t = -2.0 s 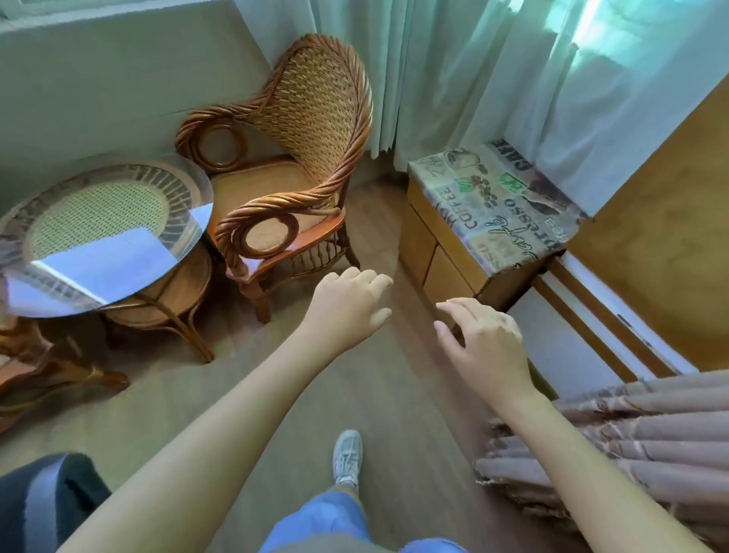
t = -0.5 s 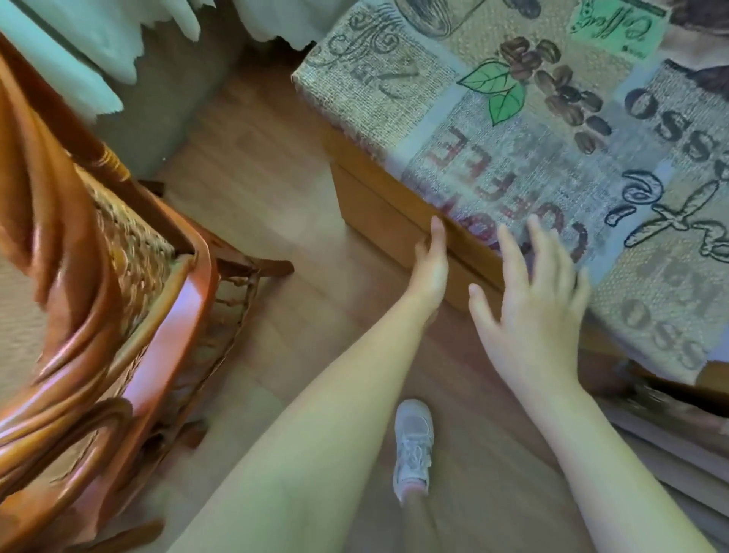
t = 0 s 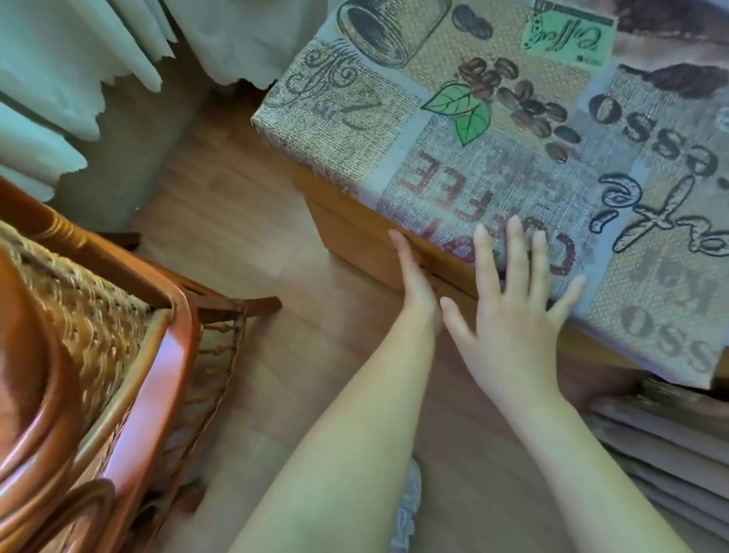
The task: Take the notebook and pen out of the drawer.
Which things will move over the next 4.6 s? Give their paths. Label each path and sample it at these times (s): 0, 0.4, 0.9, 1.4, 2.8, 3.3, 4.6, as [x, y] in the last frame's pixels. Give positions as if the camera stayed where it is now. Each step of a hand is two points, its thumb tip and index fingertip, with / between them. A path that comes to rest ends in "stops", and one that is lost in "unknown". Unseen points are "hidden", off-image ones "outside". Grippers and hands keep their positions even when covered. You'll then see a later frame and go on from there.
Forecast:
wooden drawer: [437, 279] [433, 288] [448, 301] [433, 333] [424, 345] stops
brown notebook: hidden [401, 258] [401, 258] [401, 258] [385, 271] [388, 292] [399, 308]
white pen: hidden hidden hidden hidden [433, 272] [437, 300] [458, 310]

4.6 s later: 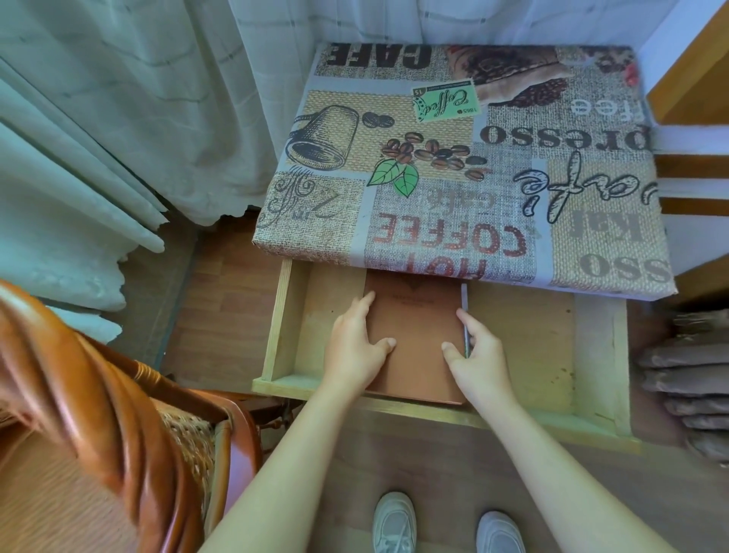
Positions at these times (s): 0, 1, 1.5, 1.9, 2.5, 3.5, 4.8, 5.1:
wooden drawer: [453, 359] [453, 359] [453, 359] [453, 359] [453, 359] [435, 355] [456, 285] [456, 285]
brown notebook: [415, 334] [438, 275] [472, 172] stops
white pen: [465, 319] [516, 256] [528, 159] [526, 156] [526, 178] stops
left hand: [393, 340]/[371, 290] [428, 317]/[396, 237] [467, 191]/[428, 135] [465, 185]/[434, 136] [451, 198]/[425, 161] [440, 421]/[438, 343] [439, 258]/[444, 206] [481, 207]/[435, 164]
right hand: [444, 344]/[456, 309] [477, 303]/[498, 251] [501, 180]/[521, 145] [499, 174]/[534, 143] [484, 208]/[506, 172] [459, 278]/[482, 225] [499, 267]/[504, 220] [548, 202]/[559, 164]

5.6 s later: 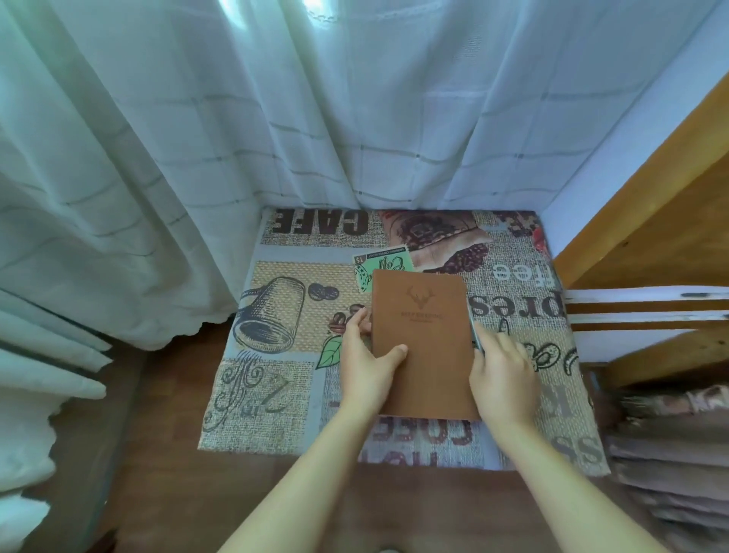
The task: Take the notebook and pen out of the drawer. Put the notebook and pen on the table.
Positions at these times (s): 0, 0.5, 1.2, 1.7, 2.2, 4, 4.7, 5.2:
brown notebook: [423, 344] [424, 339] outside hidden hidden hidden hidden hidden
white pen: [476, 335] [482, 314] outside hidden hidden hidden hidden hidden
right hand: [481, 359]/[480, 329] [493, 332]/[495, 312] unknown

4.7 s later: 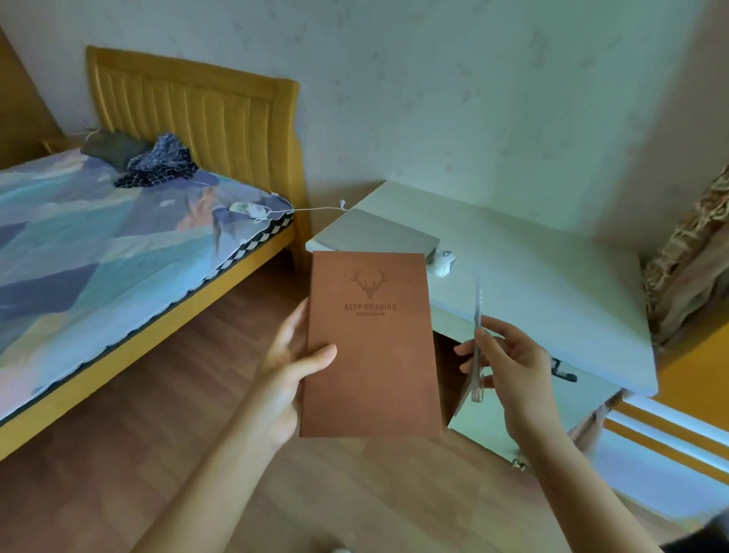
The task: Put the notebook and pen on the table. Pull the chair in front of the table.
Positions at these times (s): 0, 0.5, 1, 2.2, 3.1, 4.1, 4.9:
brown notebook: hidden [446, 258] [494, 256] [496, 278] stops
white pen: [477, 340] [513, 273] [539, 270] [529, 284] [525, 289] stops
black office chair: [706, 539] [706, 539] [706, 539] [706, 539] [706, 539] [706, 539] outside
right hand: [480, 331]/[469, 323] [515, 267]/[511, 261] [541, 266]/[539, 264] [525, 290]/[529, 289] [563, 253]/[573, 242] outside outside

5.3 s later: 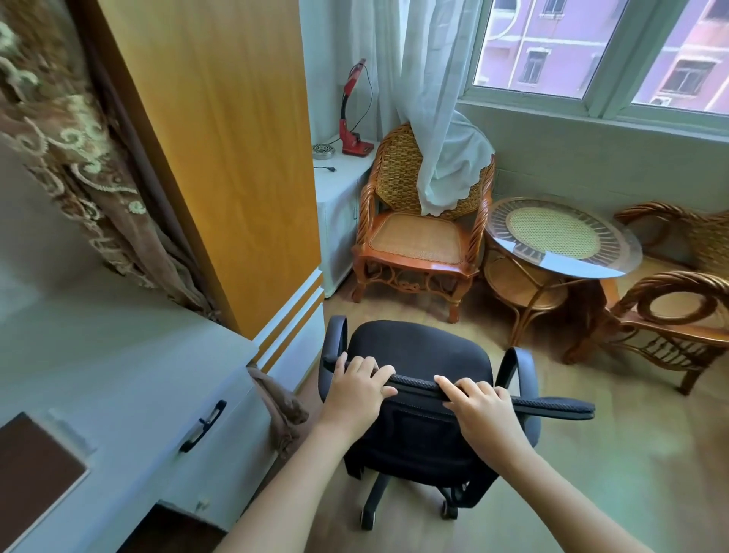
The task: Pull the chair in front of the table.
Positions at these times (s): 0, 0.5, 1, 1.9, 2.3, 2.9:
black office chair: [424, 413] [456, 552] outside hidden hidden outside
left hand: [389, 389]/[385, 375] [381, 521]/[376, 500] outside unknown
right hand: [452, 398]/[444, 378] [476, 531]/[464, 497] outside unknown

